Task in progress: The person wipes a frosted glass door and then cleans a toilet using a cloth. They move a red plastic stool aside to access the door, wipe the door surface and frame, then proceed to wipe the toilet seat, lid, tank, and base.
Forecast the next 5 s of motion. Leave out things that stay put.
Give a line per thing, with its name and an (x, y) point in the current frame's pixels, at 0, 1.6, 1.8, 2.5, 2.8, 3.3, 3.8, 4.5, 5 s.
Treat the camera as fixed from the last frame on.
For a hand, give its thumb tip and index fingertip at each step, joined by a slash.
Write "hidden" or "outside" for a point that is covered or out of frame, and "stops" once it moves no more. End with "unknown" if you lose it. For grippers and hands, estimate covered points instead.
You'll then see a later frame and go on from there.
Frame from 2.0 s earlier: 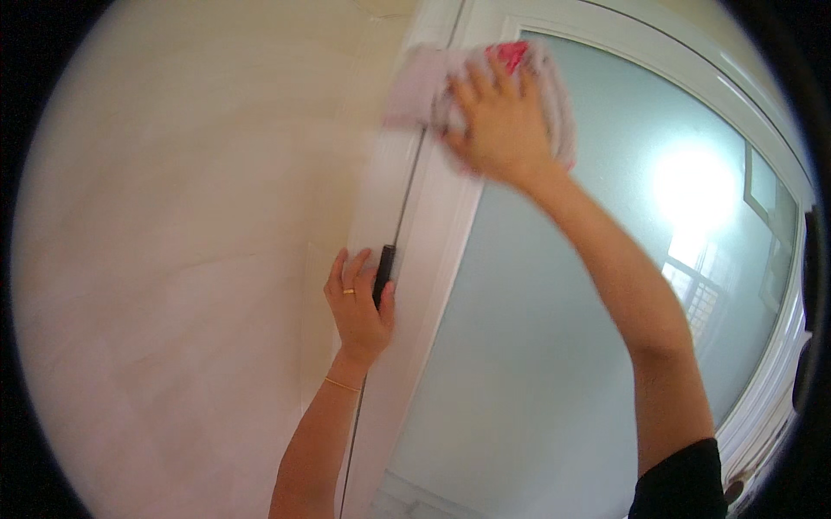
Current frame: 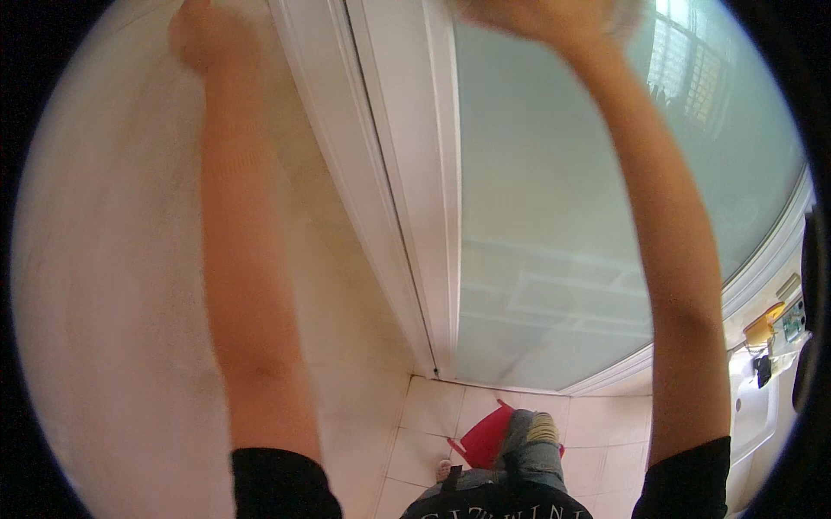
pink and white cloth: (621, 18) hidden (439, 218) hidden hidden (655, 225) (596, 306) (429, 230) (519, 322)
small red plastic chair: (491, 439) (491, 439) (491, 439) (491, 439) (491, 439) (531, 460) (501, 451) (430, 503) outside
left hand: (232, 0)/outside (379, 451)/(379, 444) (387, 446)/(385, 441) (412, 476)/(406, 467) (499, 473)/(495, 474) (538, 468)/(546, 468) (498, 479)/(492, 479) outside outside

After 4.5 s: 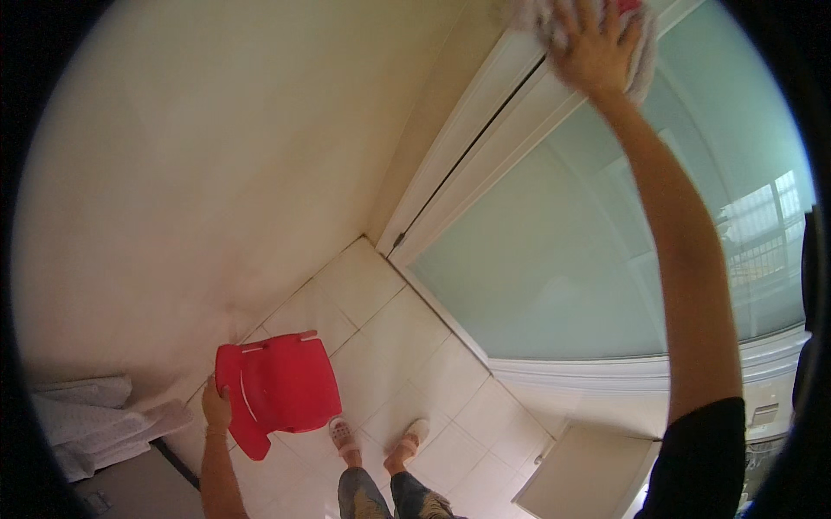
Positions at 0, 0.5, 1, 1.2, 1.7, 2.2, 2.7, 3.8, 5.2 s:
pink and white cloth: (591, 29) (524, 245) (580, 52) (470, 111) (401, 211) (417, 179) (378, 236) (410, 232) (432, 321)
small red plastic chair: (277, 387) (258, 407) stops
left hand: (226, 389)/(218, 381) (205, 394)/(202, 381) (301, 432)/(282, 412) (343, 448)/(326, 435) (389, 436)/(375, 427) (403, 400)/(395, 394) (393, 386)/(382, 379) (394, 393)/(383, 387) (390, 397)/(381, 393)
right hand: (549, 30)/outside (518, 266)/(509, 257) (563, 72)/(563, 36) (459, 133)/(450, 107) (410, 227)/(396, 216) (424, 195)/(404, 180) (384, 250)/(380, 244) (422, 247)/(401, 238) (429, 305)/(428, 316)

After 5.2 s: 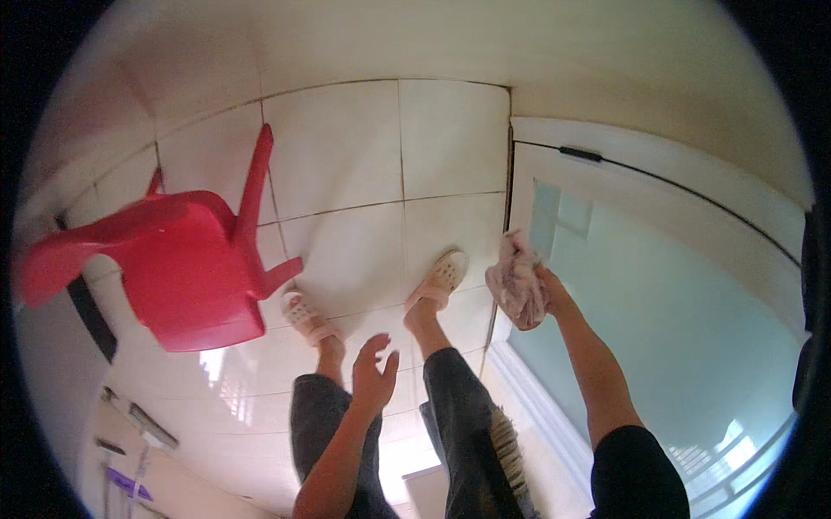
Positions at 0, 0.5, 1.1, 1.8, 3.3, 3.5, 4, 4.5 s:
pink and white cloth: (518, 282) (516, 432) (506, 496) (754, 305) (512, 255) (504, 300) (516, 370) (644, 516)
left hand: (396, 355)/(385, 337) (444, 449)/(471, 403) outside (458, 431)/(477, 404) (357, 415)/(361, 405) (370, 431)/(383, 421) (401, 422)/(426, 405) (415, 396)/(438, 382)
right hand: (535, 262)/(517, 268) (548, 395)/(530, 395) (523, 502)/(499, 499) (737, 299)/(772, 304) (504, 272)/(507, 258) (498, 315)/(499, 303) (509, 377)/(515, 371) (652, 505)/outside

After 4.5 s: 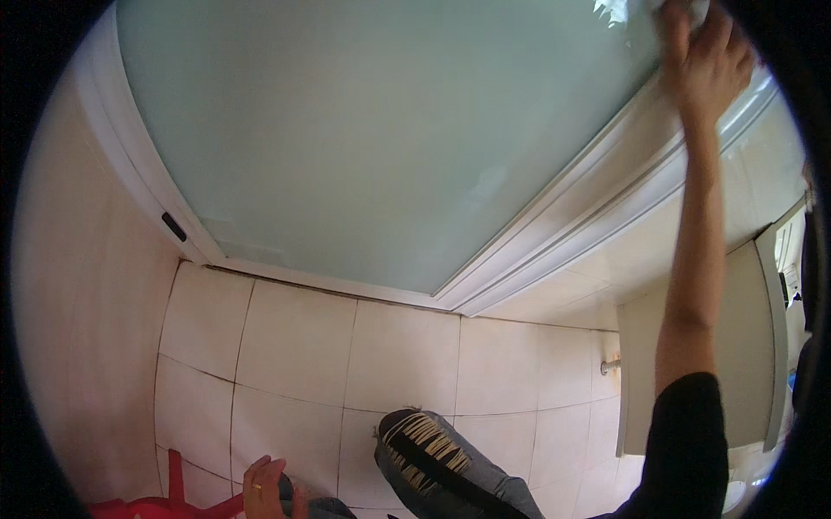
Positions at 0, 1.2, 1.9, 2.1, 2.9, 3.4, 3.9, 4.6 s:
pink and white cloth: (695, 16) (613, 129) hidden (701, 36) (686, 40) hidden (744, 101) (448, 315)
left hand: (299, 494)/(281, 465) (305, 454)/(304, 419) (317, 439)/(315, 410) (313, 434)/(311, 403) (303, 431)/(299, 404) (297, 434)/(291, 410) (287, 478)/(272, 448) outside/(301, 500)

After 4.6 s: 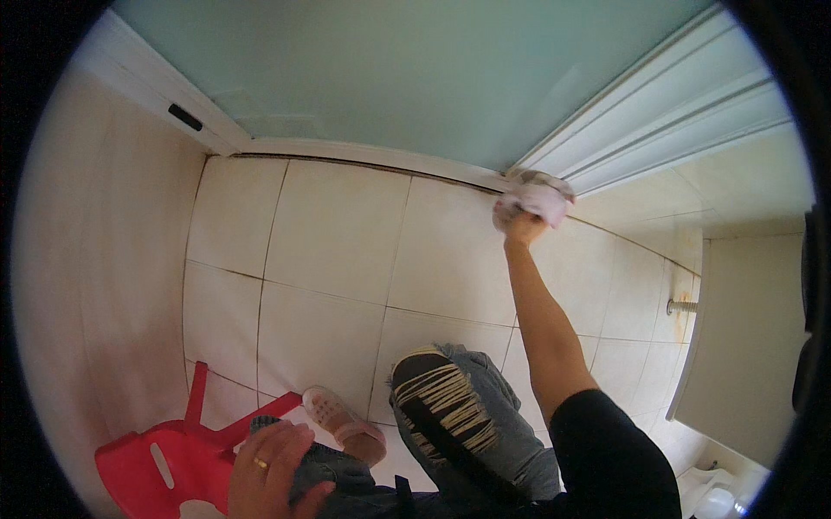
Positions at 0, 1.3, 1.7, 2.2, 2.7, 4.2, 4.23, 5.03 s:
pink and white cloth: (534, 199) (491, 171) (250, 139) (385, 179) (515, 211) (656, 413) (659, 411) (621, 250)
left hand: (317, 485)/(306, 435) outside/(236, 485) outside/(245, 495) (270, 514)/(251, 478) (309, 492)/(307, 450) (668, 471)/(675, 448) (676, 469)/(685, 444) (653, 394)/(661, 364)
right hand: (540, 200)/(559, 201) (486, 136)/(467, 150) (246, 126)/(234, 130) (430, 167)/(421, 159) (556, 209)/(551, 198) (661, 417)/(639, 407) (654, 407)/(636, 397) (622, 248)/(618, 245)

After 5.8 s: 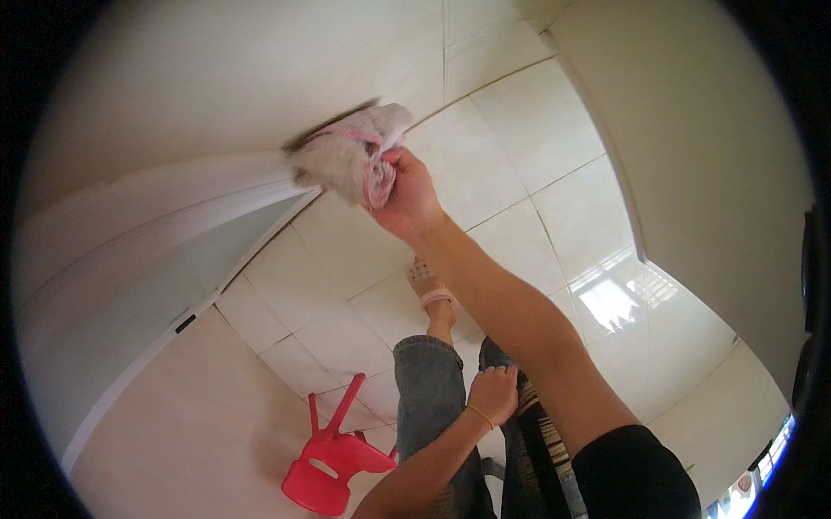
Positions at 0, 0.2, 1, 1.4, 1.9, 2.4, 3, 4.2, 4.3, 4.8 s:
pink and white cloth: (351, 153) (389, 241) outside hidden hidden hidden hidden hidden hidden hidden
left hand: (512, 386)/(507, 381) (516, 405)/(523, 393) outside outside outside outside outside unknown
right hand: (385, 154)/(360, 145) (479, 226)/(419, 213) outside unknown

